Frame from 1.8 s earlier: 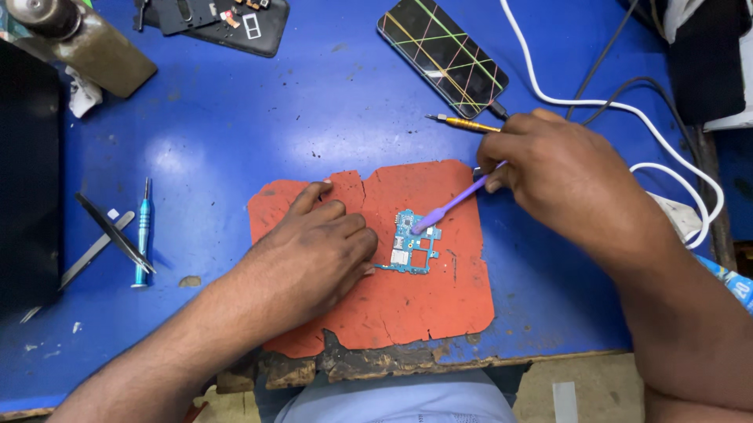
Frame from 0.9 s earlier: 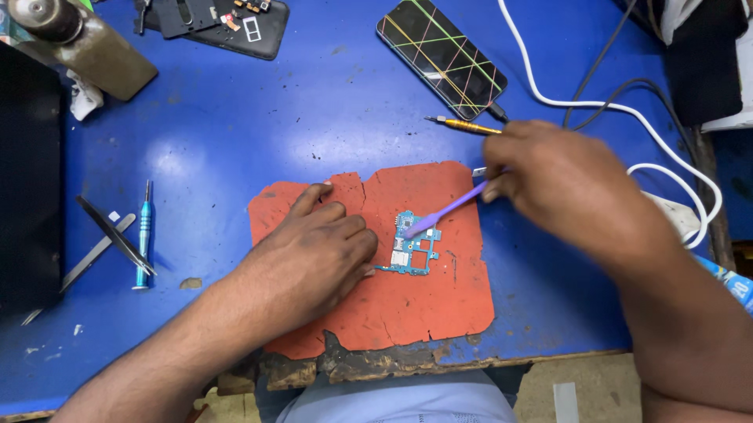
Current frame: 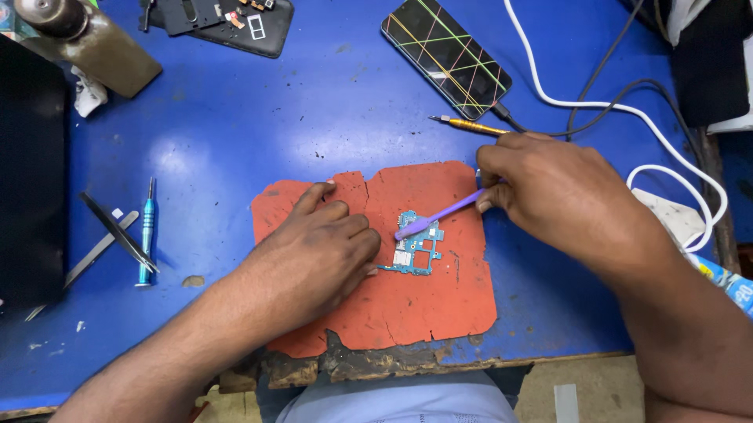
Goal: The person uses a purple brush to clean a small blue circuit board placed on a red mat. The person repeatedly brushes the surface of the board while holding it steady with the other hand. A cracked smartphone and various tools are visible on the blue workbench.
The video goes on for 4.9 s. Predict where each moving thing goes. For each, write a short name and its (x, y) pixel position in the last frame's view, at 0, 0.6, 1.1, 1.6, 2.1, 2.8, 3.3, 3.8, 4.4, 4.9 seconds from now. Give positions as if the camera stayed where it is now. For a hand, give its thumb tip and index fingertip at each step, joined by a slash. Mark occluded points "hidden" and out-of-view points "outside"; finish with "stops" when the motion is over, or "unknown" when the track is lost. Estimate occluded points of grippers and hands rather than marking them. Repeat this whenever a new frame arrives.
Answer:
purple toothbrush: (445, 213) (444, 212) (472, 201) (442, 215) (466, 207) (447, 214) (466, 210) (443, 215) (445, 211) (454, 200)
right hand: (501, 179)/(504, 172) (495, 180)/(495, 169) (506, 190)/(518, 181) (500, 189)/(503, 177) (508, 184)/(509, 177) (495, 190)/(498, 179) (496, 192)/(508, 187) (497, 188)/(495, 173) stops

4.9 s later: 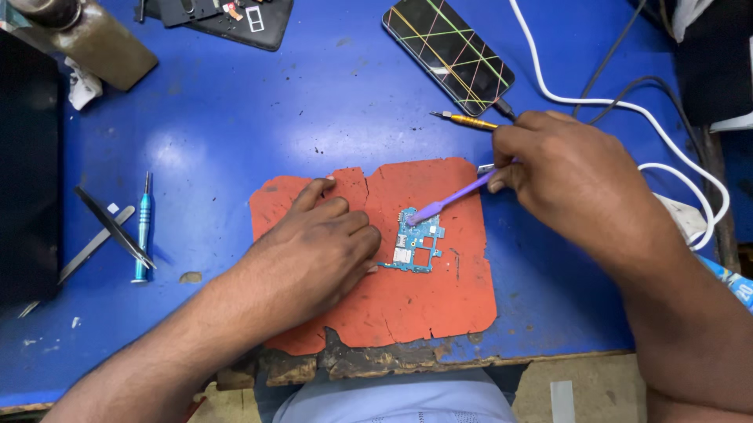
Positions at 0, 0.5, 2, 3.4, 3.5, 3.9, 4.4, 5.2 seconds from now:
purple toothbrush: (455, 196) (434, 213) (427, 213) (448, 205) (436, 219) (423, 237) (444, 208) (419, 238)
right hand: (490, 180)/(498, 167) (478, 190)/(486, 177) (477, 181)/(476, 172) (476, 181)/(484, 174) (483, 182)/(483, 177) (469, 199)/(474, 193) (474, 183)/(481, 174) (473, 206)/(459, 201)

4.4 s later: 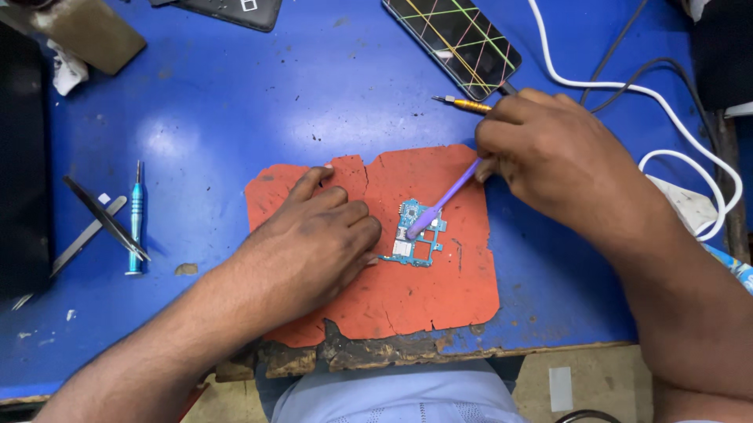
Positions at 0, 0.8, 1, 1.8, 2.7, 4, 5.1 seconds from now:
purple toothbrush: (447, 197) (420, 228) (439, 200) (428, 198) (443, 194) (440, 184) (454, 192)
right hand: (478, 171)/(485, 161) (476, 195)/(462, 190) (468, 178)/(476, 169) (476, 173)/(469, 164) (483, 166)/(475, 155) (480, 156)/(469, 152) (500, 159)/(483, 148)

